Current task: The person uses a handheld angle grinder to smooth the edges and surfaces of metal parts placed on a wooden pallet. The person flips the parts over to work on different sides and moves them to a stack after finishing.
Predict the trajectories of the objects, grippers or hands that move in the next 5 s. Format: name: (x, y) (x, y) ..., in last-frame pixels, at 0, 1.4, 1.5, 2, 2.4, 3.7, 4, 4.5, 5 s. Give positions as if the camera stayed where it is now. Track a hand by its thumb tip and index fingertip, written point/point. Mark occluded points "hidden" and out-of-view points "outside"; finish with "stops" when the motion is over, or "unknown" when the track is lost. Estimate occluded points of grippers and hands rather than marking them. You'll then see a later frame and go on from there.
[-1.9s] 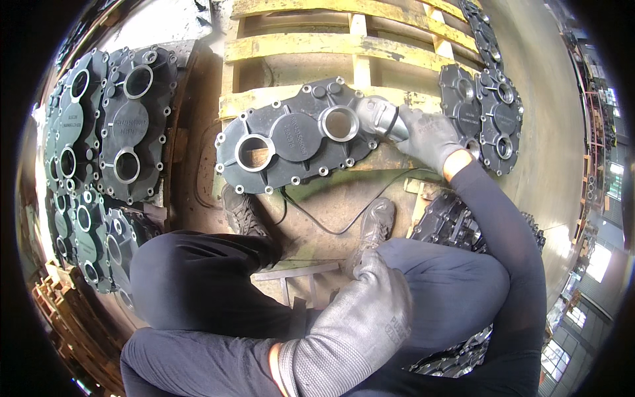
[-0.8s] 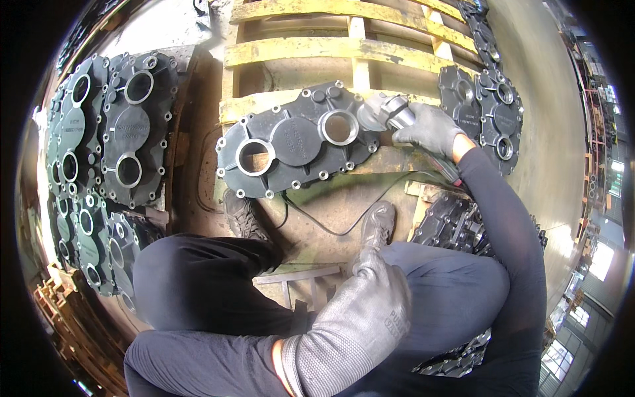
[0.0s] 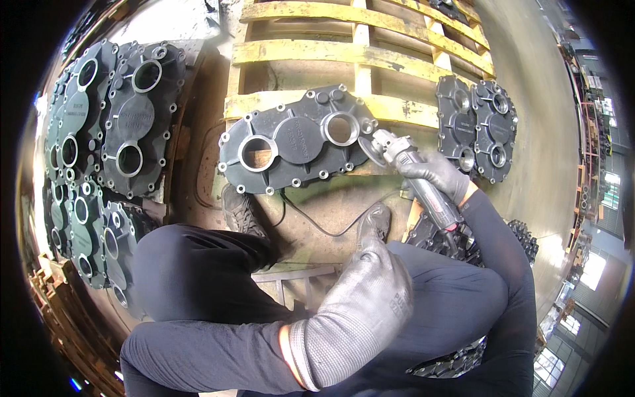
angle grinder: (415, 171) (403, 144) (400, 141) (361, 146) (402, 146) (389, 163) (389, 159) (396, 128) (317, 149)
left hand: (377, 289)/(370, 275) (389, 275)/(379, 269) (390, 275)/(382, 269) (385, 275)/(376, 264) (388, 273)/(384, 258) (380, 268)/(371, 257) (380, 270)/(372, 260) (400, 276)/(395, 272) (433, 291)/(429, 276)
right hand: (404, 168)/(403, 164) (385, 142)/(395, 142) (379, 140)/(390, 137) (366, 164)/(374, 137) (407, 166)/(405, 130) (390, 185)/(390, 145) (401, 176)/(390, 137) (388, 151)/(394, 118) (293, 148)/(305, 140)

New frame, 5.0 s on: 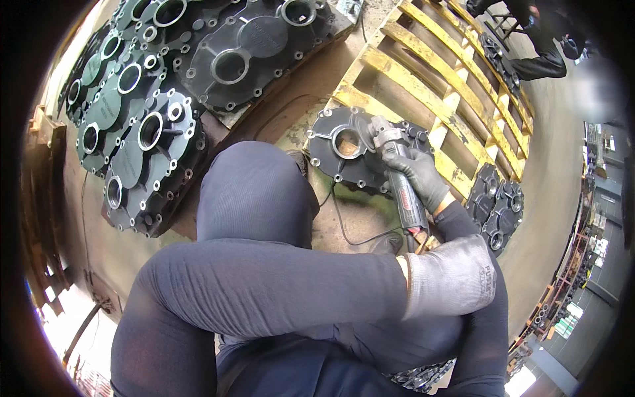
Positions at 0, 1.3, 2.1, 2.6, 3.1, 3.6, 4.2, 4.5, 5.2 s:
angle grinder: (399, 169) (389, 190) (364, 204) (355, 202) (369, 168) (385, 182) (453, 223) (435, 245) (442, 216)
left hand: (465, 296)/(465, 286) (466, 290)/(466, 283) (429, 295)/(426, 287) (432, 305)/(427, 282) (441, 297)/(437, 296) (431, 273)/(430, 262) (395, 293)/(400, 280) (357, 286)/(355, 280) (374, 276)/(372, 268)
right hand: (386, 157)/(389, 157) (388, 209)/(402, 184) (358, 201)/(362, 206) (346, 200)/(351, 205) (361, 191)/(382, 159) (397, 184)/(388, 160) (444, 222)/(450, 214) (426, 242)/(431, 239) (431, 218)/(443, 217)

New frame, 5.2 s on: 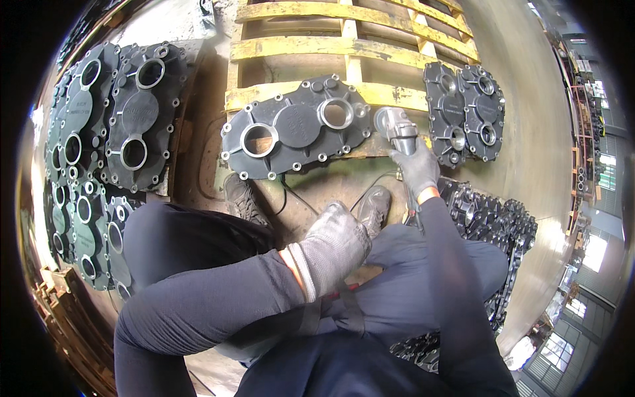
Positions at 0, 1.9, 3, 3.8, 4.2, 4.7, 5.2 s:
angle grinder: (406, 145) (390, 163) (400, 163) (397, 159) (401, 134) (395, 125) (415, 143)
left hand: (347, 252)/(341, 244) (352, 232)/(348, 228) (358, 231)/(355, 225) (360, 228)/(357, 223) (360, 230)/(358, 224) (357, 236)/(356, 227) (374, 233)/(369, 230)
right hand: (393, 153)/(409, 144) (380, 172)/(397, 161) (390, 173)/(410, 159) (389, 169)/(410, 145) (392, 143)/(409, 134) (386, 135)/(405, 118) (406, 155)/(422, 137)

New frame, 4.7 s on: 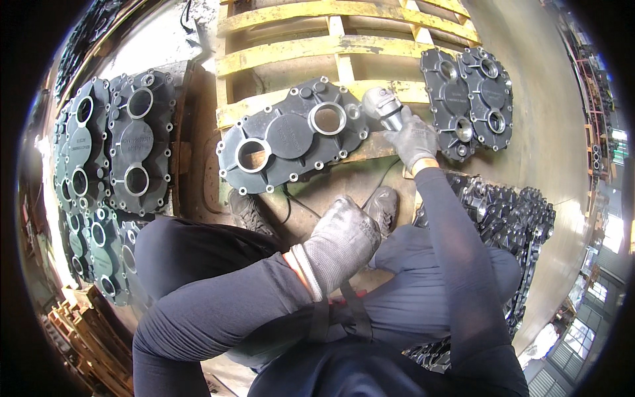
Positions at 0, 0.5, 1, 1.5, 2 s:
angle grinder: (394, 122) (416, 140) (395, 177) (382, 173) (386, 179)
left hand: (356, 247)/(354, 237) (374, 243)/(369, 239) (370, 267)/(359, 257) (368, 268)/(364, 260) (369, 262)/(366, 252)
right hand: (385, 134)/(404, 114) (407, 154)/(423, 132) (392, 196)/(394, 163) (380, 191)/(382, 155) (385, 197)/(389, 159)

